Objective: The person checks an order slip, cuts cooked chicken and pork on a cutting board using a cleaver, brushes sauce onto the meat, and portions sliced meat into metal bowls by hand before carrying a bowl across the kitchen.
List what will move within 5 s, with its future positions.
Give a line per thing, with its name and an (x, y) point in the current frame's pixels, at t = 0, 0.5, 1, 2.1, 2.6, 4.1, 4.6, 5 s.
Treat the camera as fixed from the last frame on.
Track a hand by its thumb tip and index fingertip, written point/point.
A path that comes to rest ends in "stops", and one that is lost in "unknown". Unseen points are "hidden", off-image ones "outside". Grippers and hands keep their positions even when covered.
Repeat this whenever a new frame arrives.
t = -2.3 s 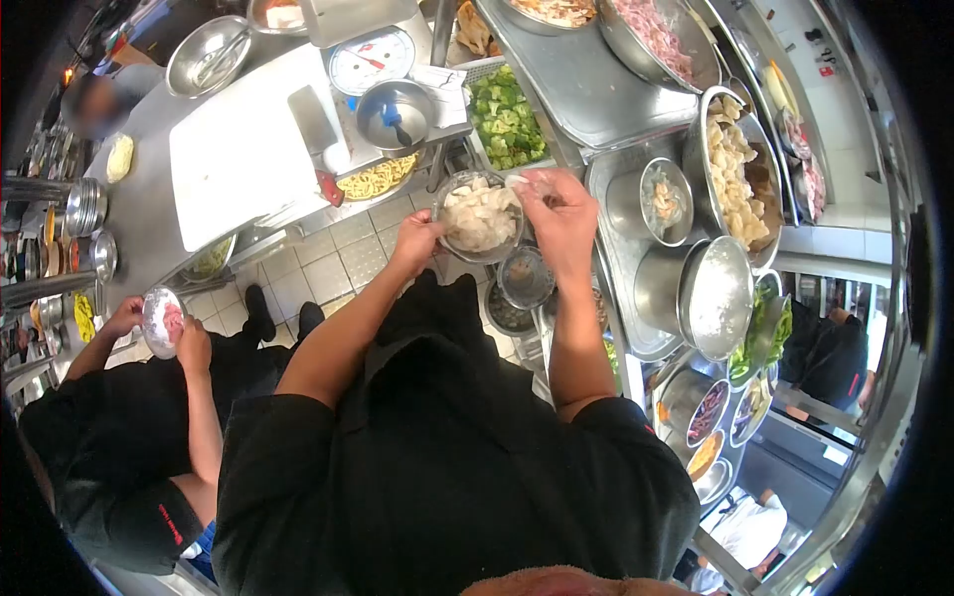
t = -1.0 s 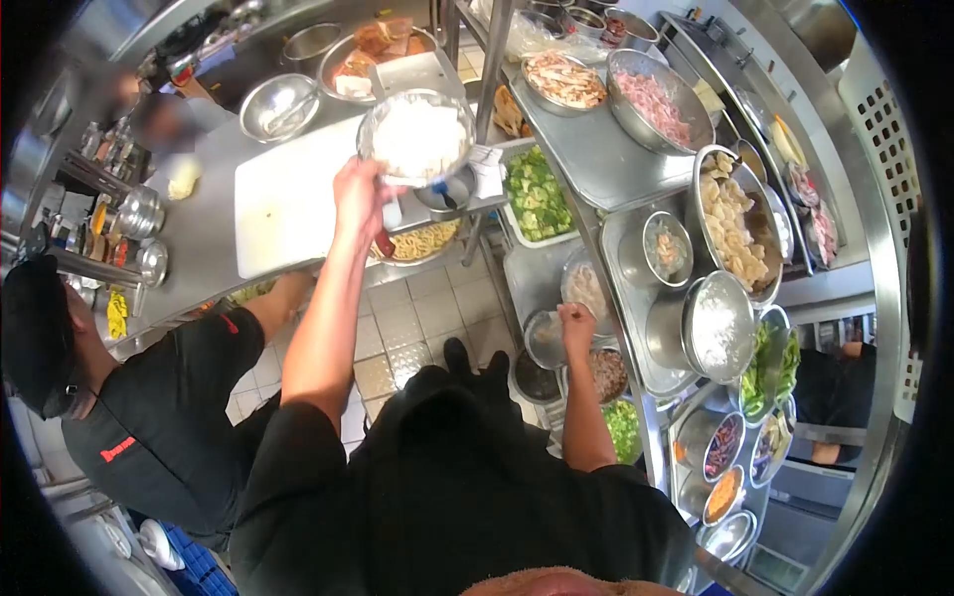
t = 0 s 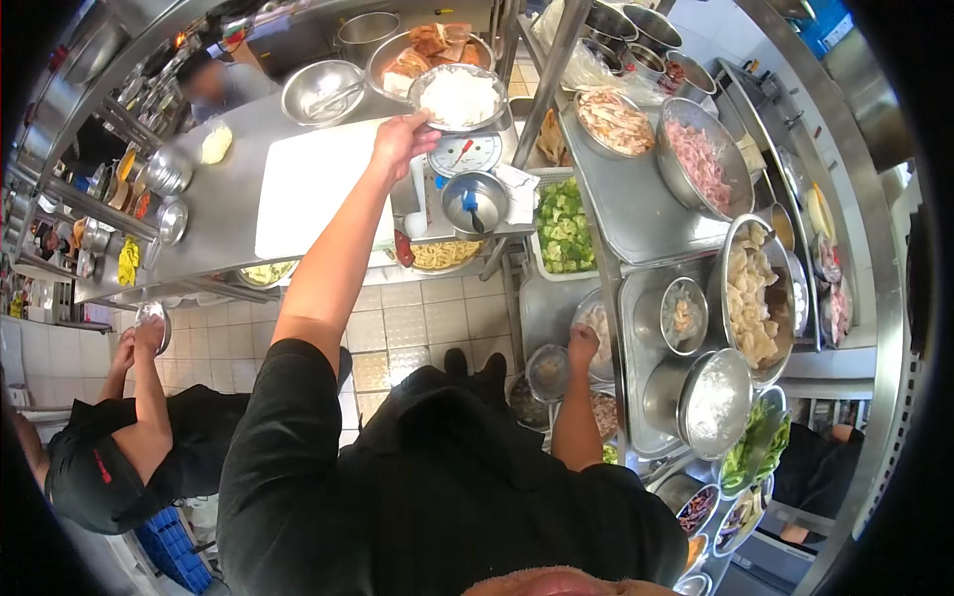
small metal bowl of pale sliced meat: (458, 98) (456, 99) (472, 162) (413, 327) (346, 376) (278, 358) (362, 296) (308, 286)
left hand: (425, 112)/(427, 119) (429, 109)/(425, 119) (438, 180)/(438, 172) (442, 306)/(442, 300) (411, 324)/(412, 318) (350, 328)/(350, 325) (341, 314)/(340, 305) (335, 316)/(332, 308)
right hand: (572, 326)/(574, 326) (560, 322)/(563, 319) (531, 230)/(533, 221) (501, 295)/(494, 281) (467, 308)/(470, 297) (564, 356)/(563, 354) (539, 327)/(538, 324) (615, 332)/(612, 329)

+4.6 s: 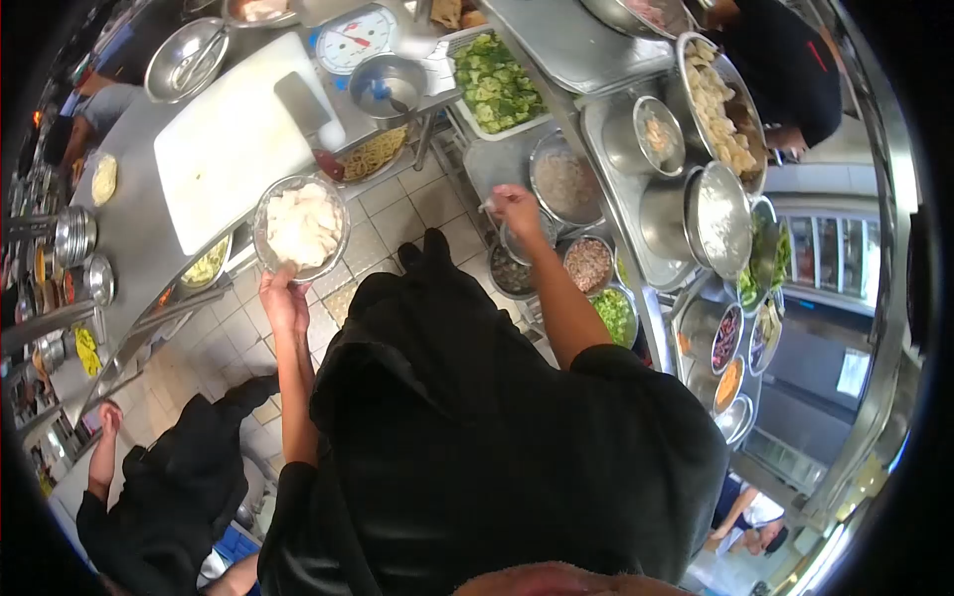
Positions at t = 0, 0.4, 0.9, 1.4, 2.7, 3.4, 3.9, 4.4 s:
small metal bowl of pale sliced meat: (301, 226) (233, 246) (128, 361) (95, 443) (54, 408) (42, 409) hidden hidden
left hand: (290, 263)/(285, 254) (286, 269)/(279, 262) (225, 313)/(219, 308) (151, 394)/(148, 391) (76, 395)/(77, 392) (86, 390)/(87, 387) (137, 409)/(137, 403) (200, 359)/(200, 358)
right hand: (502, 192)/(499, 189) (578, 177)/(573, 175) (381, 164)/(379, 151) (181, 251)/(178, 239) (74, 372)/(74, 365) (158, 440)/(160, 433) (284, 521)/(286, 519) (251, 510)/(246, 509)

